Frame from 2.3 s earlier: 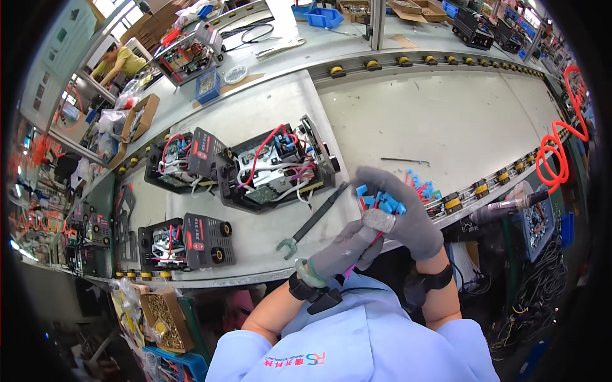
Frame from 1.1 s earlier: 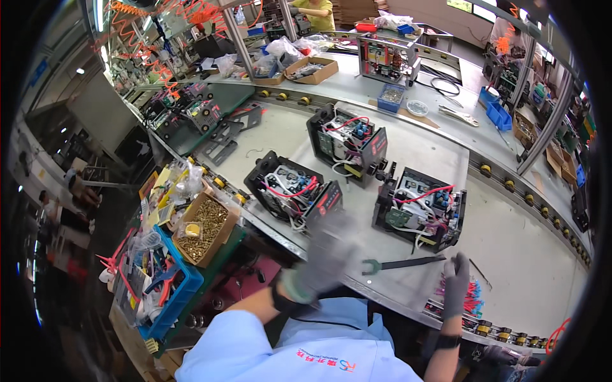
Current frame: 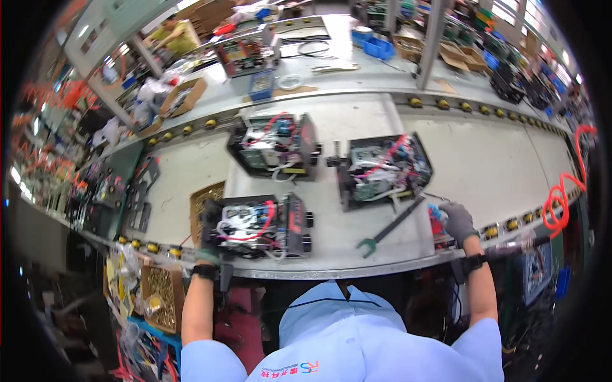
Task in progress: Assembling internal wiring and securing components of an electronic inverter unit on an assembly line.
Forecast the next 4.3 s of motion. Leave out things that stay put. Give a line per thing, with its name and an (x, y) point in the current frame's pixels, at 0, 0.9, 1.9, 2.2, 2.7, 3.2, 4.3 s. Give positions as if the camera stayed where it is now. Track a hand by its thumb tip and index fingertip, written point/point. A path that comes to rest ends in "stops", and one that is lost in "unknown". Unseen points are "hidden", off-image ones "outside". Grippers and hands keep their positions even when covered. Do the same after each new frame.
bunch of red wires with blue terminals: (440, 214) hidden hidden (280, 222) (249, 237) (288, 280) (342, 266)
large gray conveyor pallet: (325, 186) (352, 174) (356, 176) (359, 162) (363, 181) stops
left hand: (211, 220)/(215, 213) (260, 210)/(253, 206) (279, 221)/(272, 211) (289, 219)/(276, 203) (253, 237)/(234, 228) (283, 285)/(275, 276) (336, 274)/(334, 258)
right hand: (443, 221)/(441, 208) (457, 212)/(456, 205) (464, 169)/(452, 153) (297, 249)/(286, 240) (254, 250)/(256, 258) (293, 287)/(293, 290) (345, 275)/(338, 273)

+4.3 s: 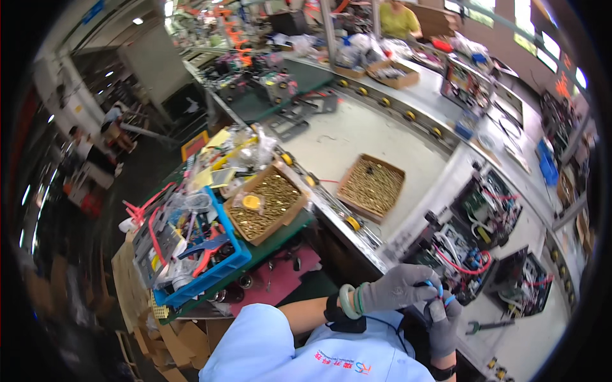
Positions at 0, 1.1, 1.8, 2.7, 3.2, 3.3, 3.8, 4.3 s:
bunch of red wires with blue terminals: (438, 294) (451, 314) (434, 309) (420, 313) (465, 317) (462, 307) (466, 302) (447, 277)
left hand: (430, 296)/(438, 285) (446, 298)/(447, 299) (379, 224)/(373, 216) (385, 233)/(384, 232) (390, 202)/(393, 197) (424, 208)/(429, 202) (474, 253)/(480, 249) (442, 259)/(450, 261)
right hand: (434, 302)/(428, 297) (440, 312)/(439, 313) (425, 309)/(424, 314) (413, 313)/(412, 308) (461, 310)/(455, 306) (459, 301)/(452, 295) (461, 297)/(454, 293) (449, 272)/(449, 265)

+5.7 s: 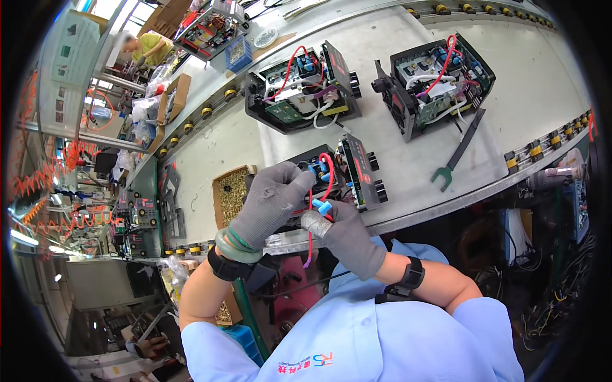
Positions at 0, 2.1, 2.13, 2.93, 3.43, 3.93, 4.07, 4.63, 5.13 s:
bunch of red wires with blue terminals: (322, 209) (336, 199) (336, 199) (312, 235) (300, 248) (293, 227) (302, 223) (294, 227) (337, 247)
red wire with blue and purple terminals: (311, 224) (322, 226) (322, 227) (314, 211) (282, 217) (289, 211) (295, 209) (286, 209) (305, 210)
left hand: (310, 177)/(305, 190) (322, 177)/(313, 202) (321, 176)/(313, 201) (307, 261)/(298, 265) (269, 232)/(261, 227) (259, 176)/(268, 166) (257, 176)/(267, 166) (258, 176)/(266, 168) (335, 259)/(321, 241)
right hand: (302, 217)/(299, 217) (317, 203)/(322, 218) (318, 204)/(323, 218) (302, 246)/(308, 250) (308, 230)/(300, 227) (307, 213)/(300, 210) (314, 210)/(307, 207) (304, 208)/(296, 207) (343, 257)/(345, 252)

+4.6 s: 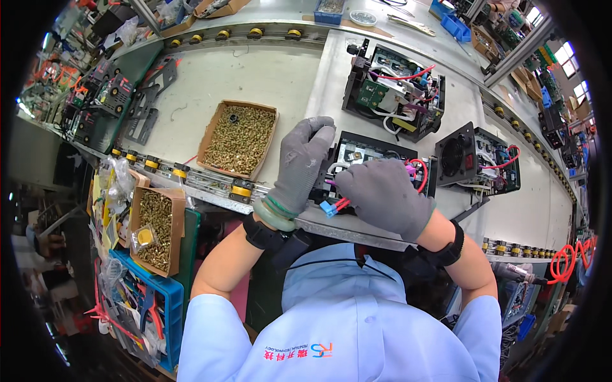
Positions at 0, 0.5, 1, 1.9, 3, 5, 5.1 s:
bunch of red wires with blue terminals: (336, 206) (409, 249) (470, 283) (498, 173) (502, 163) (471, 201) (470, 200)
red wire with blue and purple terminals: (338, 183) (380, 199) (380, 199) (380, 199) (380, 199) hidden hidden
left hand: (329, 133)/(333, 130) (406, 260)/(415, 239) (473, 290)/(482, 271) (490, 163)/(493, 159) (500, 149)/(487, 143) (497, 174)/(497, 163) (500, 172)/(500, 164)
right hand: (356, 193)/(354, 189) (403, 260)/(398, 255) (463, 276)/(467, 265) (498, 180)/(497, 176) (503, 167)/(502, 165) (470, 205)/(483, 186) (468, 204)/(480, 184)

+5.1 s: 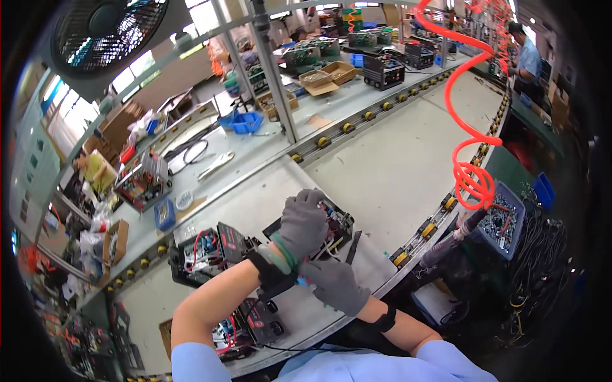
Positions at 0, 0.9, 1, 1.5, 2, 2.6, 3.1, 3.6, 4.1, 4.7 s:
bunch of red wires with blue terminals: (306, 282) (341, 245) (323, 245) (293, 260) (295, 256) (298, 263) (303, 259) (303, 263) (298, 265) (305, 262)
left hand: (325, 221)/(320, 215) (266, 227)/(274, 216) (262, 252)/(268, 239) (285, 273)/(266, 280) (293, 276)/(273, 273) (295, 275)/(277, 271) (294, 276)/(279, 272) (297, 276)/(275, 276) (299, 282)/(284, 274) (298, 278)/(283, 269)
right hand: (314, 280)/(297, 266) (327, 245)/(321, 235) (311, 252)/(302, 241) (300, 249)/(294, 250) (308, 244)/(296, 248) (307, 252)/(292, 254) (309, 248)/(301, 252) (310, 253)/(300, 254) (303, 253)/(292, 253) (311, 256)/(297, 254)

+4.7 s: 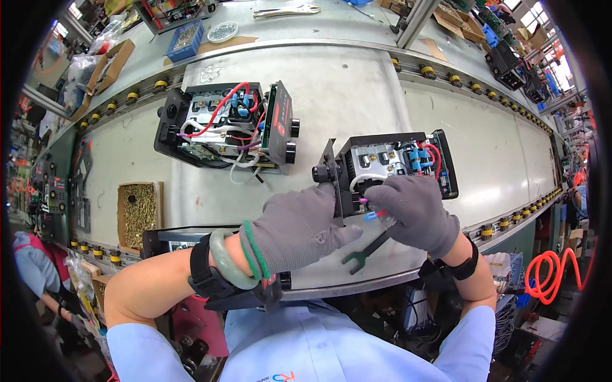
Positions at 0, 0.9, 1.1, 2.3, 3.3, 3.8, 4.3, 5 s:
bunch of red wires with blue terminals: (375, 215) (381, 190) (376, 182) (263, 187) (300, 162) (324, 147) (352, 126) (363, 117)
left hand: (356, 232)/(333, 199) (366, 221)/(344, 202) (366, 209)/(346, 199) (200, 127)/(200, 127) (267, 286)/(265, 268) (257, 137)/(242, 129) (280, 139)/(276, 131) (278, 135)/(283, 117)
right hand: (384, 210)/(375, 200) (384, 189)/(379, 168) (373, 190)/(367, 174) (289, 198)/(272, 188) (318, 268)/(281, 259) (327, 161)/(322, 150) (350, 144)/(350, 128) (366, 132)/(356, 120)

